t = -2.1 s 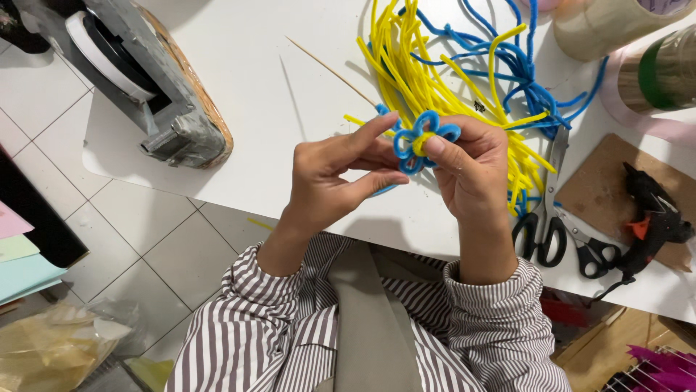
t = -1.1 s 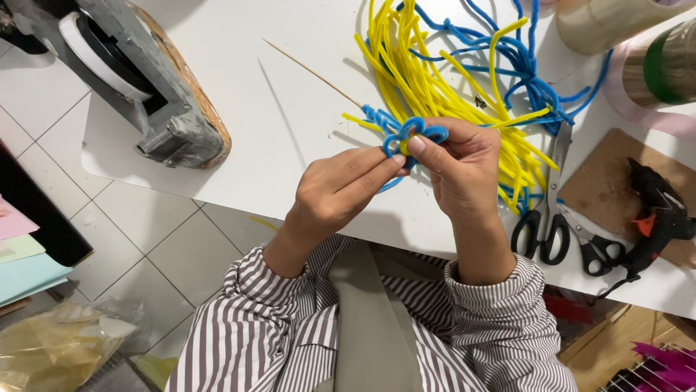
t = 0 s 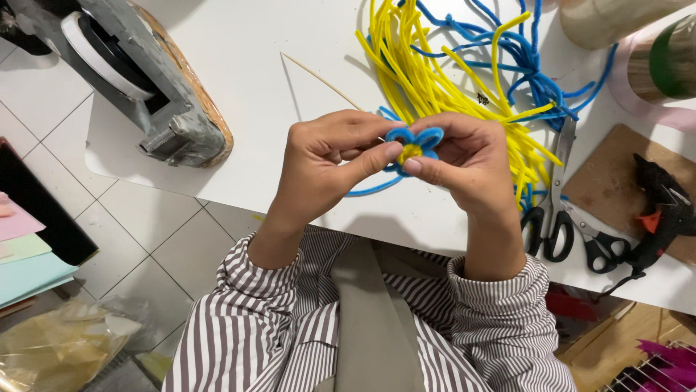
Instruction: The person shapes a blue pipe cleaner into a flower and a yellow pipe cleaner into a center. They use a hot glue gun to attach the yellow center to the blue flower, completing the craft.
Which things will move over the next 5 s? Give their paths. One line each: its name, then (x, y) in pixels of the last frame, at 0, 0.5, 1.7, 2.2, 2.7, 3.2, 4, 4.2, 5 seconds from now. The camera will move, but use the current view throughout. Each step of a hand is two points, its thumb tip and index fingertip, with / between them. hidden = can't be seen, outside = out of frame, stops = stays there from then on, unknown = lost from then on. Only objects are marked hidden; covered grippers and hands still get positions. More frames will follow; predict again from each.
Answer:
blue and yellow pipe cleaner flower on a wooden stick: (412, 149) (415, 145) (408, 153) (400, 167) (399, 168) (400, 167) (406, 142) (390, 139) (387, 156)
left hand: (397, 150)/(400, 127) (401, 142)/(405, 125) (387, 163)/(398, 128) (385, 178)/(393, 152) (385, 182)/(389, 156) (386, 177)/(387, 154) (396, 192)/(381, 110) (393, 158)/(381, 124) (394, 162)/(394, 151)
right hand: (406, 165)/(410, 135) (414, 148)/(420, 139) (415, 152)/(415, 136) (404, 167)/(403, 152) (402, 167)/(402, 152) (403, 164)/(402, 151) (418, 145)/(423, 129) (416, 145)/(414, 133) (410, 159)/(403, 157)

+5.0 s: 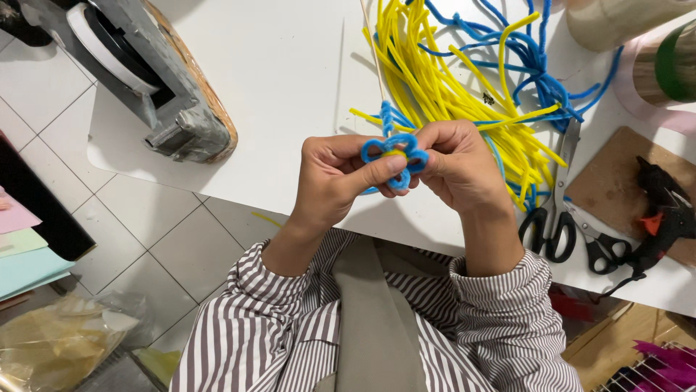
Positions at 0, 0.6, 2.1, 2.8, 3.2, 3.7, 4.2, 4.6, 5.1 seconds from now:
blue and yellow pipe cleaner flower on a wooden stick: (395, 157) (396, 155) (397, 155) (400, 153) (417, 159) (409, 145) (412, 145) (425, 164) (418, 164)
left hand: (403, 162)/(402, 152) (408, 163)/(407, 152) (407, 167)/(403, 144) (412, 164)/(406, 144) (409, 163)/(424, 150) (409, 156)/(409, 135) (411, 169)/(415, 133) (422, 172)/(430, 160) (413, 175)/(412, 146)
right hand: (418, 160)/(410, 158) (416, 157)/(411, 154) (416, 171)/(432, 154) (417, 161)/(431, 156) (431, 141)/(433, 146) (452, 118)/(433, 145) (433, 144)/(440, 137) (430, 144)/(428, 150) (433, 146)/(427, 134)

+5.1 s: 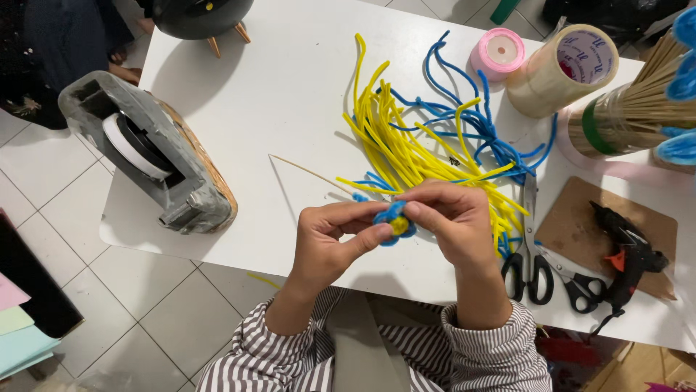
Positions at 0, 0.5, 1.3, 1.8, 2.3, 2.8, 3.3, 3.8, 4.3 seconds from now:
blue and yellow pipe cleaner flower on a wooden stick: (396, 222) (388, 223) (384, 209) (385, 220) (379, 223) (377, 231) (379, 230) (380, 228) (372, 234)
left hand: (391, 232)/(388, 208) (381, 218)/(384, 218) (383, 230)/(374, 198) (395, 238)/(390, 209) (386, 233)/(384, 219) (383, 242)/(382, 231) (381, 236)/(378, 225) (378, 233)/(377, 225) (376, 241)/(376, 219)
right hand: (407, 206)/(401, 196) (397, 209)/(398, 210) (434, 197)/(394, 192) (411, 212)/(403, 215) (411, 231)/(413, 201) (385, 235)/(394, 230) (387, 232)/(398, 229) (391, 229)/(399, 230) (394, 233)/(395, 219)

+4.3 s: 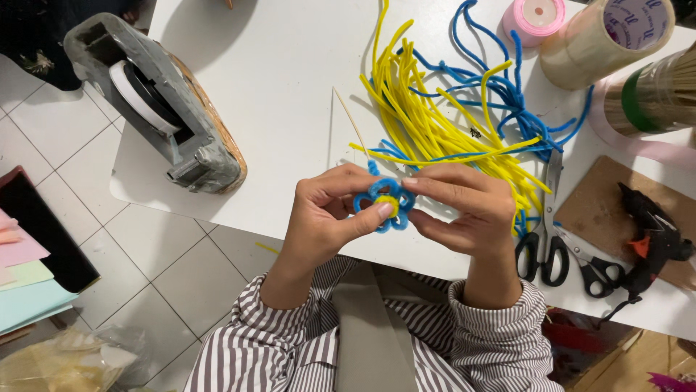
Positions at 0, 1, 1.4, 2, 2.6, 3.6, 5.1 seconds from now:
blue and yellow pipe cleaner flower on a wooden stick: (385, 203) (390, 203) (411, 187) (416, 203) (418, 204) (418, 183) (384, 194)
left hand: (389, 209)/(390, 187) (392, 213)/(391, 191) (407, 207)/(403, 183) (401, 214)/(408, 200) (412, 207)/(414, 201) (411, 204)/(401, 190) (386, 207)/(379, 178)
right hand: (408, 204)/(411, 187) (410, 215)/(421, 184) (417, 191)/(418, 178) (424, 204)/(424, 195) (420, 210)/(421, 195) (421, 187)/(427, 178) (395, 206)/(409, 202)

